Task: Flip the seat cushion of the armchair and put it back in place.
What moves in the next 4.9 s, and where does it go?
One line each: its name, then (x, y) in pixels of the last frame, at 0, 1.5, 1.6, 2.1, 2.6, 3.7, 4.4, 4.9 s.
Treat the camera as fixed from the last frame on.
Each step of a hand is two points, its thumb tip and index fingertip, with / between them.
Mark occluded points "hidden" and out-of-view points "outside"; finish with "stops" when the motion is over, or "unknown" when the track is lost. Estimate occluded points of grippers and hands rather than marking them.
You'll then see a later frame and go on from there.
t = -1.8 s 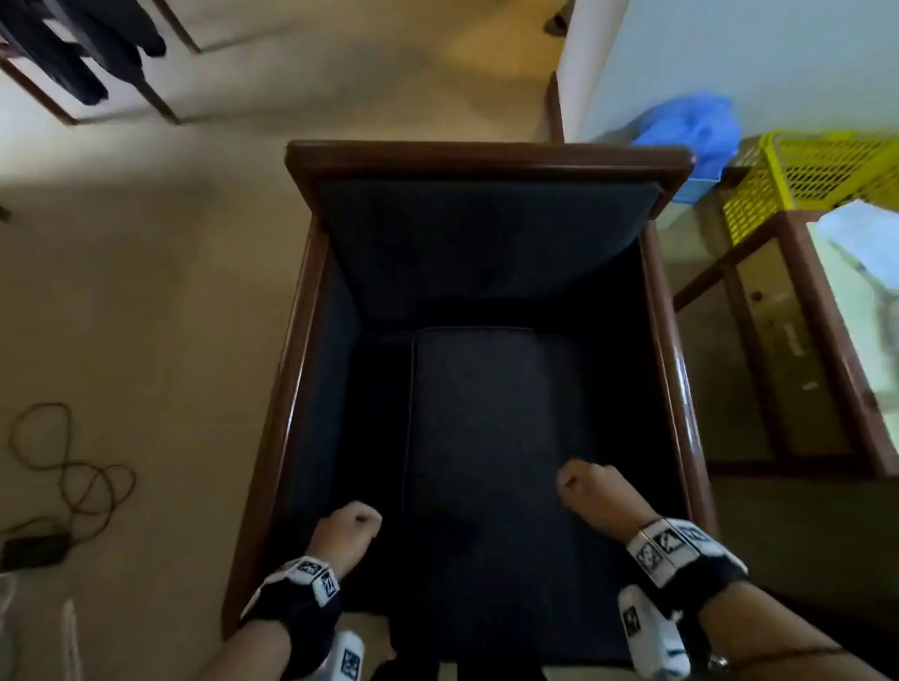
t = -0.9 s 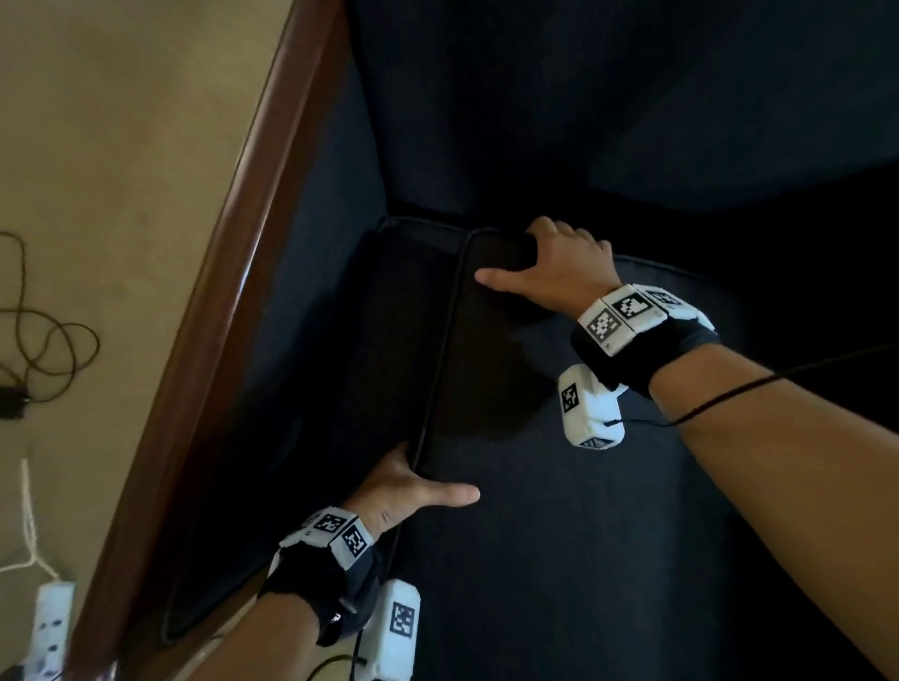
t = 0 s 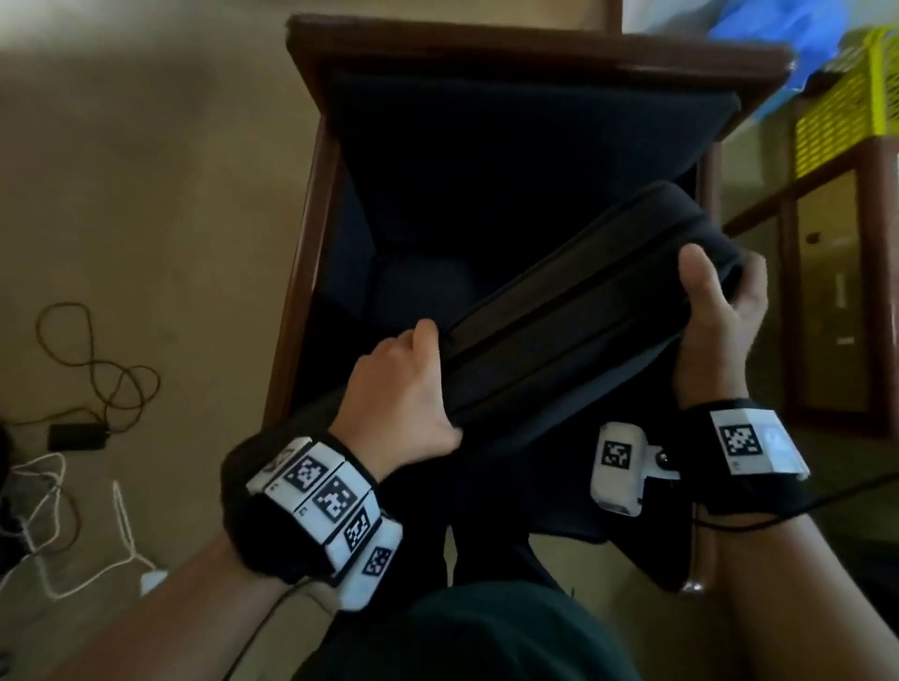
dark grey armchair cushion: (520, 368) (442, 560) (469, 618) (432, 517) (515, 547) (742, 670) (482, 510) (452, 524)
left hand: (464, 429)/(435, 347) (293, 636)/(277, 482) outside/(298, 514) (578, 626)/(633, 456) (415, 561)/(406, 413) outside/(618, 507) (364, 458)/(358, 415) (257, 406)/(282, 424)
right hand: (690, 251)/(703, 259) (497, 559)/(529, 448) (521, 631)/(606, 470) (599, 631)/(676, 445) (645, 639)/(688, 444) outside (679, 551)/(708, 496) (719, 532)/(730, 554)

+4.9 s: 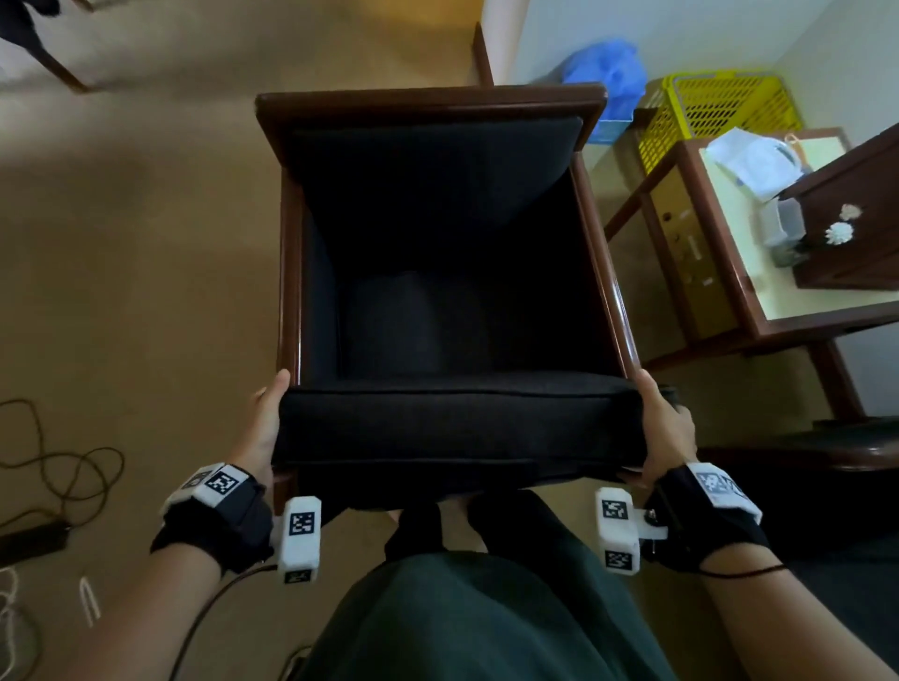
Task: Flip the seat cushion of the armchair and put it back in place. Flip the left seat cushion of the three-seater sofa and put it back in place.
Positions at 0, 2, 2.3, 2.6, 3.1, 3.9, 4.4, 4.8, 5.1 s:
dark grey armchair cushion: (458, 433) (446, 241) (446, 241) hidden hidden hidden hidden hidden hidden
dark grey sofa cushion: hidden outside outside outside outside (858, 616) (885, 608) outside outside

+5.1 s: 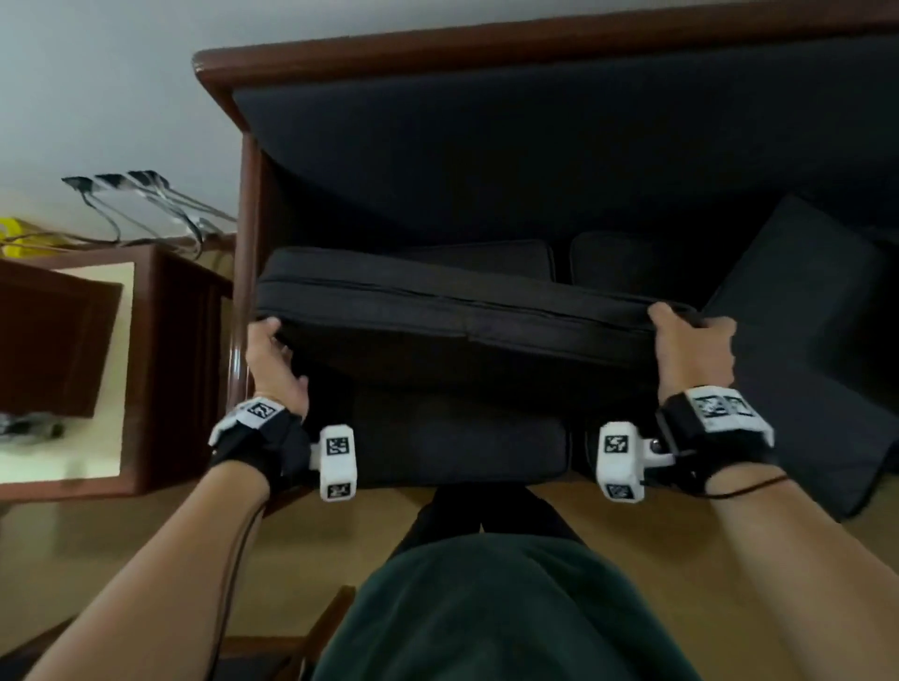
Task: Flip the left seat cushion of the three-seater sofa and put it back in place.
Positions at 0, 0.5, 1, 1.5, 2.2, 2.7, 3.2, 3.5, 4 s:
dark grey sofa cushion: (471, 330) (466, 332) (498, 376) (469, 370) (351, 291) (493, 303) (574, 337) (538, 295) (487, 356)
left hand: (280, 316)/(304, 313) (282, 316)/(270, 325) (271, 414)/(255, 365) (263, 440)/(257, 342) (277, 329)/(256, 178) (331, 365)/(279, 229) (416, 404)/(398, 306) (394, 366)/(376, 246) (403, 323)/(398, 312)
right hand: (660, 305)/(698, 324) (435, 337)/(480, 269) (375, 415)/(367, 358) (396, 401)/(401, 332) (327, 321)/(344, 129) (509, 321)/(506, 205) (508, 363)/(501, 281) (539, 328)/(564, 207) (678, 318)/(677, 308)

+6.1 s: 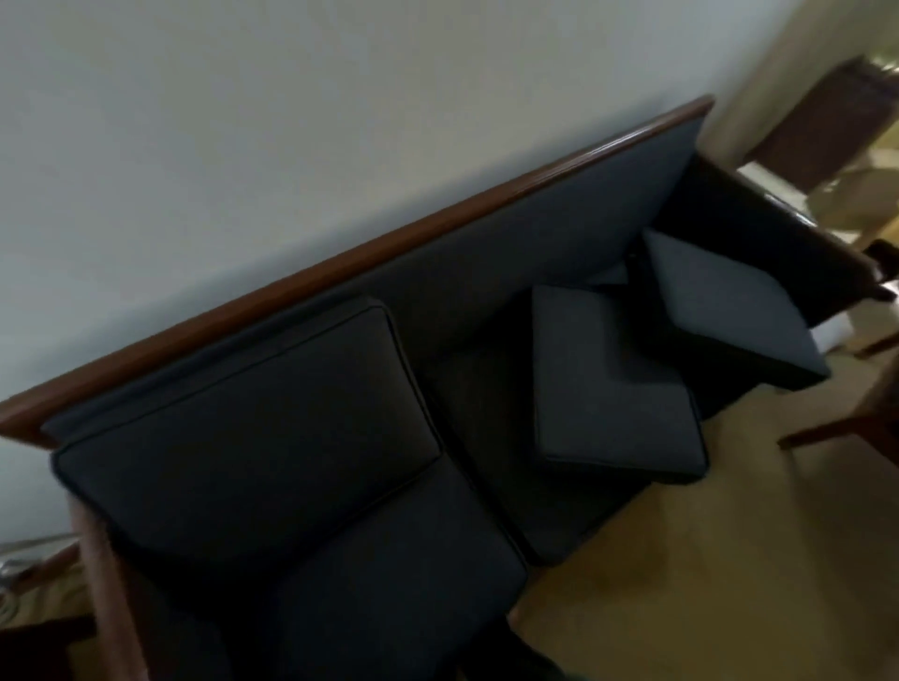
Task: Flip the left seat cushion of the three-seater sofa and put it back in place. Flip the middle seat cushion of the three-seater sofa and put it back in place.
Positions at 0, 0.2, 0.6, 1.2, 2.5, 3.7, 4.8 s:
dark grey sofa cushion: (611, 386) (611, 386) (611, 386) (611, 386) (606, 348) (683, 293) (679, 293)

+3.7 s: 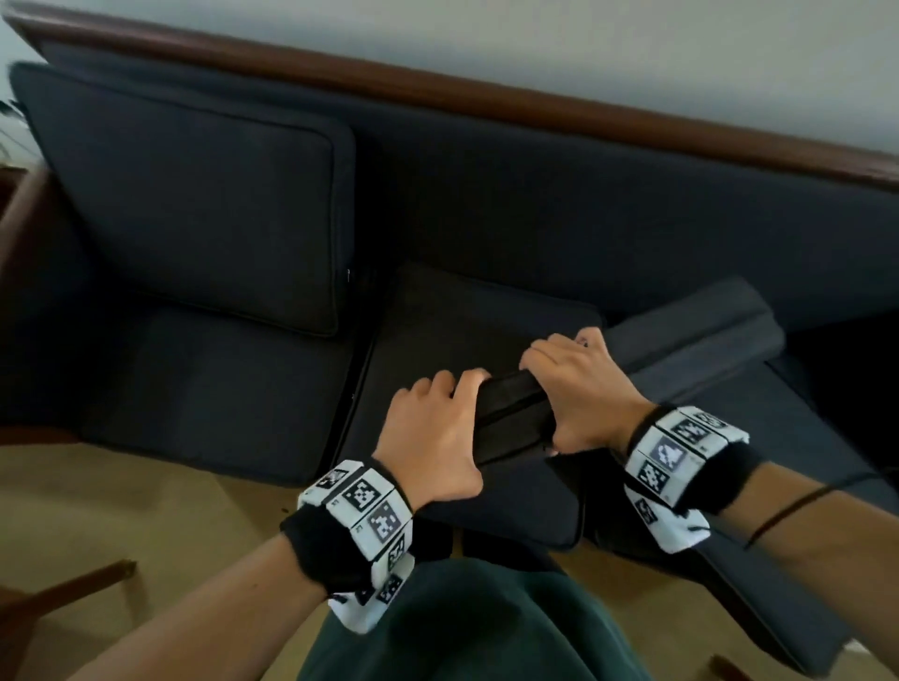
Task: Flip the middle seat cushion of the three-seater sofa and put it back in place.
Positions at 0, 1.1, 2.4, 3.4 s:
dark grey sofa cushion: (597, 386) (527, 365) (610, 381) (434, 403)
left hand: (472, 476)/(482, 375) (605, 440)/(605, 309) (574, 413)/(573, 297) (323, 429)/(290, 351)
right hand: (547, 455)/(532, 383) (671, 433)/(685, 317) (689, 445)/(737, 334) (596, 380)/(606, 399)

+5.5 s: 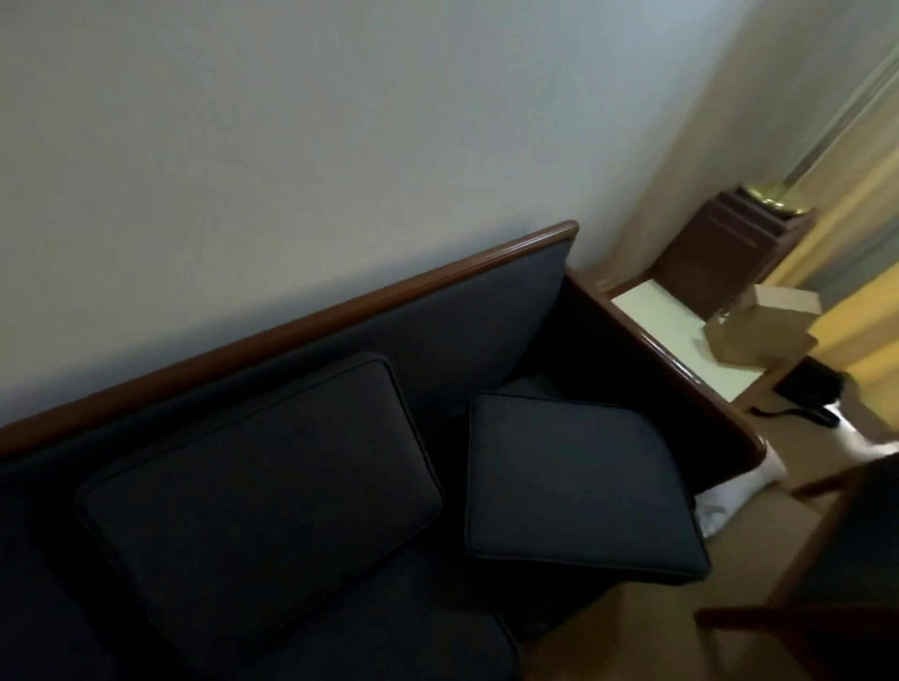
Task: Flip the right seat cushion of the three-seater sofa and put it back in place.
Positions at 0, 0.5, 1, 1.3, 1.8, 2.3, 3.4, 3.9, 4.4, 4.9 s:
dark grey sofa cushion: (579, 487) (579, 487) (579, 487) (579, 487) (566, 485) (590, 477) (633, 429) (629, 440) (615, 448) (610, 425)

